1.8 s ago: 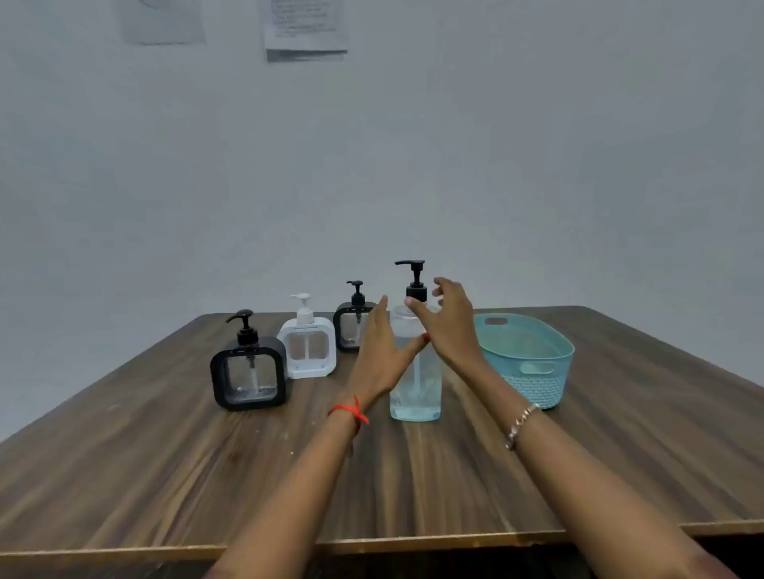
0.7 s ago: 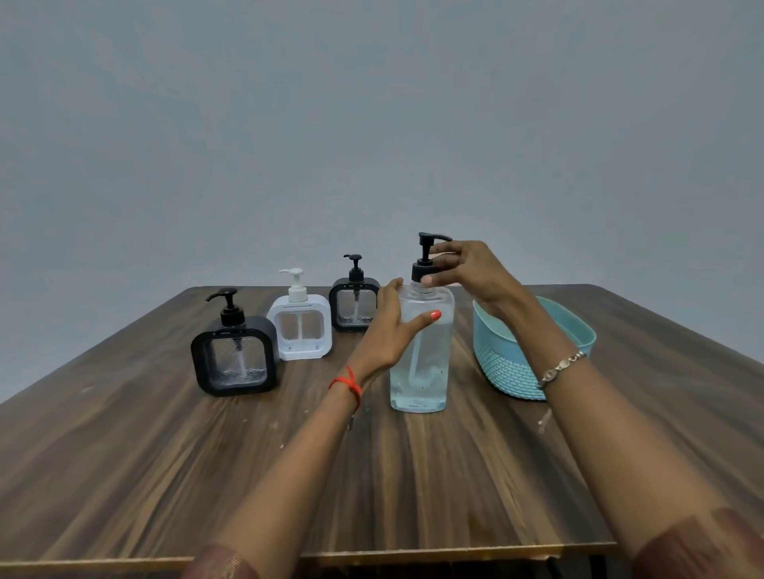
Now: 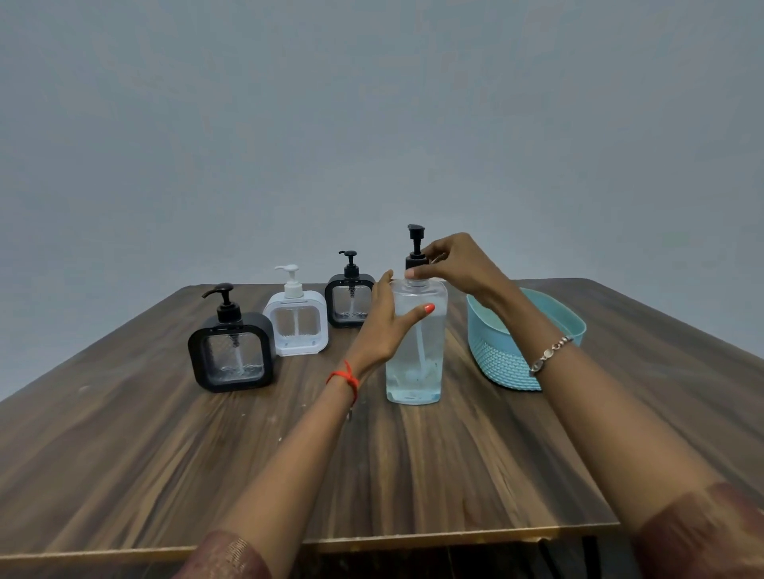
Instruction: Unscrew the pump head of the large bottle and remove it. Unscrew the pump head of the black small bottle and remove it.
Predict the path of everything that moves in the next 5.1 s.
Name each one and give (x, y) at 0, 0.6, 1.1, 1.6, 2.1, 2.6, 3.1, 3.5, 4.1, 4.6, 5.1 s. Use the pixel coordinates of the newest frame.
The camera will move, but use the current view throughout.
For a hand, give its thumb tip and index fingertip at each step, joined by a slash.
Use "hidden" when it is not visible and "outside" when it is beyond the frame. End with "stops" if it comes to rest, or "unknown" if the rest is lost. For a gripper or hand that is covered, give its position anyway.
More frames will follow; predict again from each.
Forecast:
black pump head with long tube: (417, 261) (417, 260) (418, 240) (440, 143) (449, 124) (507, 128) (479, 383) (484, 397) (460, 406) stops
small black square bottle: (232, 353) (232, 353) (232, 353) (232, 353) (232, 353) (232, 353) (232, 353) (232, 353) (232, 353) (233, 355) (259, 362)
black pump head with short tube: (228, 309) (228, 309) (228, 309) (228, 309) (228, 309) (228, 309) (228, 309) (228, 309) (228, 309) (227, 306) (250, 304)
left hand: (431, 302)/(390, 267) (430, 302)/(395, 268) (431, 300)/(390, 267) (431, 302)/(392, 268) (431, 302)/(393, 268) (434, 303)/(392, 268) (433, 305)/(387, 272) (429, 313)/(378, 274) (255, 318)/(197, 289) (235, 342)/(188, 321) (261, 347)/(242, 330)
right hand: (405, 273)/(410, 264) (399, 273)/(425, 276) (405, 242)/(410, 240) (420, 146)/(444, 169) (428, 123)/(453, 128) (483, 145)/(497, 130) (486, 395)/(468, 376) (494, 400)/(469, 367) (278, 318)/(268, 309) (212, 318)/(235, 303) (232, 324)/(251, 325)

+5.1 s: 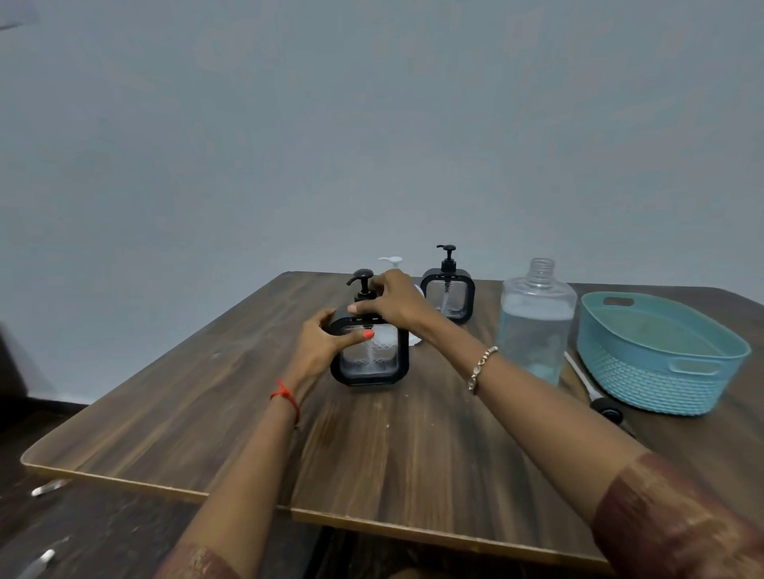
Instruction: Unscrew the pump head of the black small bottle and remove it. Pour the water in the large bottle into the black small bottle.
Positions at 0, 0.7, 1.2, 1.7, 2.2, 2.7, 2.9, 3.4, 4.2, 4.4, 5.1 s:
large clear bottle: (535, 328) (535, 328) (535, 328) (535, 328) (535, 328) (535, 328) (535, 328) (535, 328) (530, 343) (529, 345) (544, 284)
small black square bottle: (370, 349) (434, 373) (432, 337) (430, 342) (404, 355) (396, 338) (400, 338) (418, 332) (452, 333) (454, 331) (449, 319)
black pump head with short tube: (365, 293) (444, 290) (446, 273) (453, 275) (494, 228) (469, 410) (473, 406) (442, 424) stops
left hand: (371, 335)/(354, 317) (417, 347)/(437, 324) (435, 319)/(423, 299) (439, 328)/(423, 302) (408, 337)/(396, 321) (393, 319)/(383, 314) (394, 319)/(388, 317) (414, 312)/(402, 306) (450, 319)/(439, 303) (455, 317)/(439, 298) (460, 302)/(427, 283)
right hand: (349, 311)/(365, 313) (429, 310)/(396, 300) (435, 279)/(432, 261) (422, 291)/(431, 292) (455, 243)/(462, 221) (464, 400)/(447, 392) (470, 396)/(447, 387) (527, 327)/(518, 320) (513, 330)/(529, 300) (504, 325)/(535, 293) (500, 293)/(530, 236)

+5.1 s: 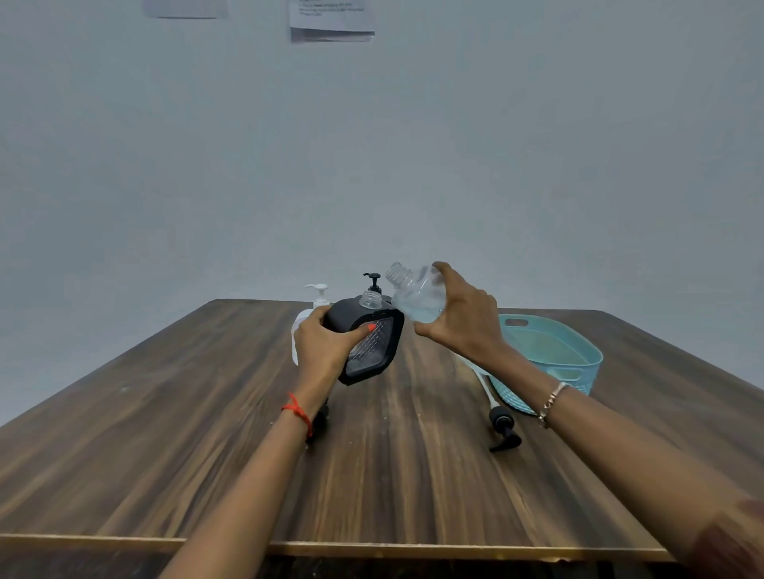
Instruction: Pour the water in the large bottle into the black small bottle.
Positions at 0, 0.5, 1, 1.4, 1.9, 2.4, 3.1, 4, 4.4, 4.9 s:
large clear bottle: (444, 308) (442, 317) (447, 316) (453, 317) (461, 321) (468, 321) stops
small black square bottle: (364, 340) (360, 331) (364, 332) (370, 339) (374, 346) (376, 351) (375, 355) (376, 358) (375, 362) (373, 364)
left hand: (374, 325)/(346, 308) (375, 318)/(343, 306) (383, 324)/(352, 313) (387, 328)/(355, 317) (388, 335)/(356, 320) (390, 337)/(358, 321) (391, 339)/(358, 326) (389, 343)/(359, 332) stops
right hand: (406, 316)/(431, 267) (418, 328)/(428, 275) (431, 330)/(429, 281) (436, 332)/(430, 281) (442, 336)/(432, 283) (445, 336)/(433, 283) (446, 337)/(432, 283) (446, 336)/(431, 284) (445, 340)/(428, 288) (442, 340)/(425, 288)

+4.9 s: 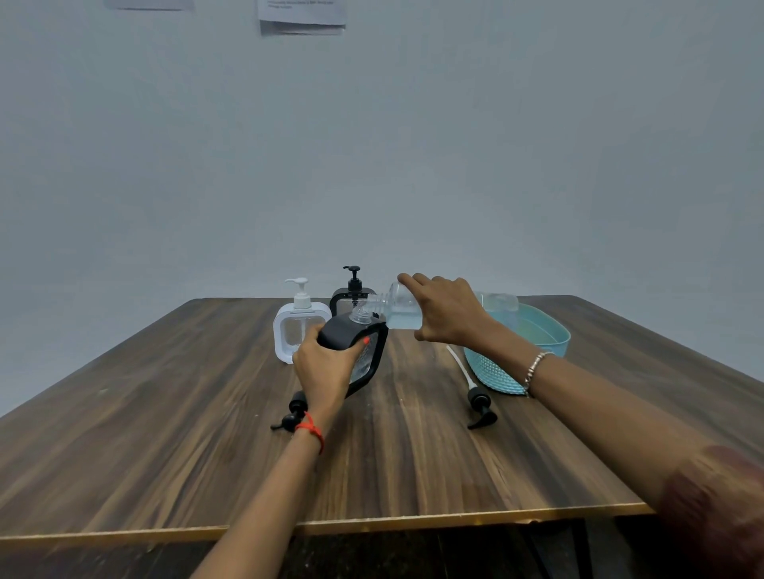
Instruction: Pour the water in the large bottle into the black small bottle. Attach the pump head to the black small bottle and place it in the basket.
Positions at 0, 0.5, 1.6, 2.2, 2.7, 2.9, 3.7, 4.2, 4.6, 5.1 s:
large clear bottle: (444, 309) (442, 309) (421, 324) (413, 344) stops
small black square bottle: (355, 352) (352, 353) (349, 349) (331, 343) (299, 329) (298, 330) (344, 331) (358, 328) stops
black pump head with short tube: (298, 405) (298, 405) (298, 405) (298, 405) (298, 405) (297, 399) (362, 196) (371, 238) (365, 251) (371, 253)
left hand: (367, 334)/(337, 324) (364, 335)/(334, 324) (352, 334)/(332, 319) (331, 330)/(317, 313) (297, 313)/(279, 302) (298, 314)/(279, 302) (341, 315)/(330, 300) (354, 311)/(344, 296) (353, 302)/(345, 286) (355, 307)/(347, 289)
right hand: (420, 326)/(402, 277) (419, 327)/(401, 278) (401, 315)/(421, 280) (406, 307)/(430, 263) (328, 386)/(298, 375) (301, 393)/(290, 392) (358, 210)/(355, 208) (354, 256)/(356, 252) (352, 268)/(354, 261) (343, 275)/(351, 266)

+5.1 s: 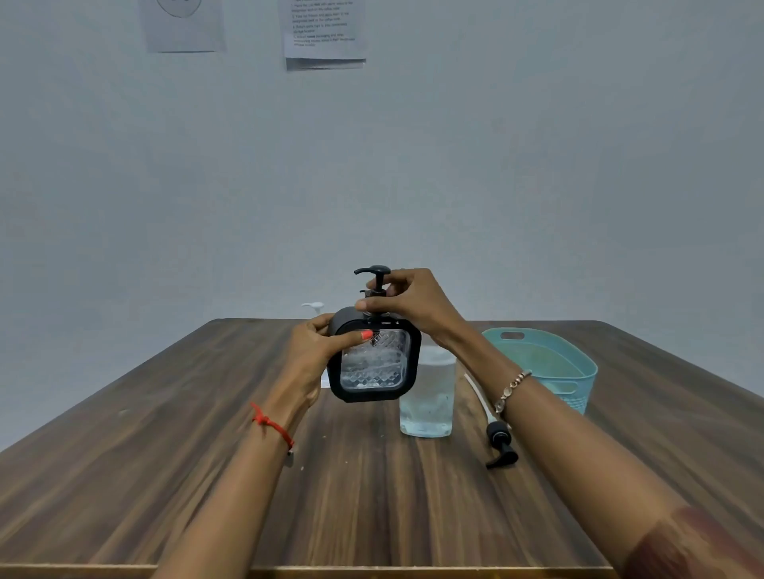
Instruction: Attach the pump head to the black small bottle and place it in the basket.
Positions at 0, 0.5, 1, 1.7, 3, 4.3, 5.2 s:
small black square bottle: (372, 356) (363, 357) (356, 360) (349, 356) (355, 356) (532, 332) (524, 354)
black pump head with short tube: (376, 297) (363, 297) (356, 299) (356, 294) (357, 290) (534, 293) (525, 320)
left hand: (368, 337)/(360, 317) (358, 338)/(351, 320) (350, 341)/(343, 323) (353, 334)/(336, 320) (355, 331)/(343, 315) (516, 320)/(515, 307) (506, 346)/(510, 334)
right hand: (356, 305)/(364, 295) (352, 312)/(354, 305) (338, 312)/(362, 311) (335, 296)/(354, 312) (345, 301)/(357, 291) (551, 323)/(542, 300) (542, 344)/(528, 323)

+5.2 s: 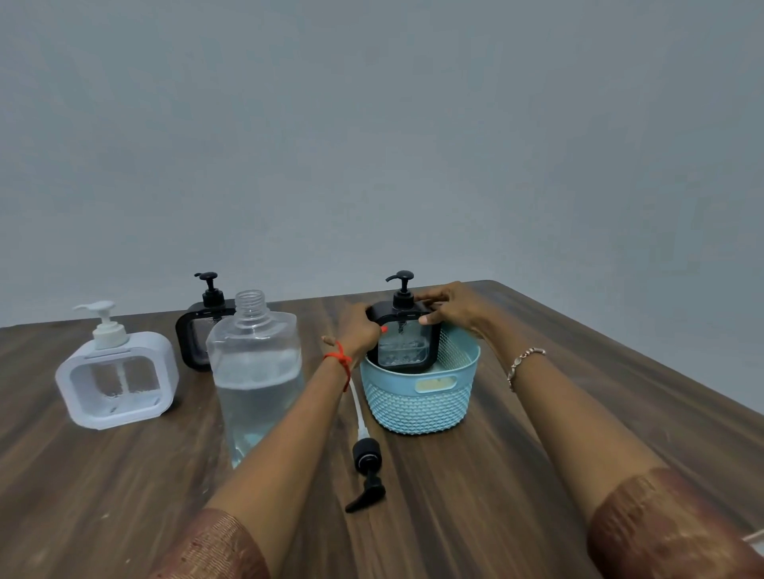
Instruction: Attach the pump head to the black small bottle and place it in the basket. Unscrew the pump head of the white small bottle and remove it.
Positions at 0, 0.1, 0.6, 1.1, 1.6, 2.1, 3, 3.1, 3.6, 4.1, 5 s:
small white square bottle: (118, 381) (118, 381) (118, 381) (118, 381) (118, 381) (118, 381) (126, 380) (129, 381) (86, 387) (85, 393) (76, 399)
white pump head: (106, 324) (106, 324) (106, 324) (106, 324) (106, 324) (106, 322) (104, 321) (108, 320) (61, 309) (70, 293) (47, 290)
left hand: (383, 330)/(388, 314) (383, 331)/(387, 315) (384, 336)/(379, 329) (385, 292)/(371, 276) (226, 204)/(234, 172) (49, 336)/(59, 314) (119, 368)/(59, 346) (123, 371)/(84, 343) (71, 387)/(76, 349) (64, 371)/(58, 346) (53, 376)/(41, 348)
right hand: (423, 324)/(409, 299) (421, 325)/(407, 302) (420, 324)/(412, 306) (413, 290)/(419, 275) (281, 198)/(270, 184) (91, 337)/(93, 316) (78, 341)/(116, 328) (75, 341)/(112, 336) (35, 346)/(64, 343) (18, 335)/(87, 323) (25, 338)/(77, 339)

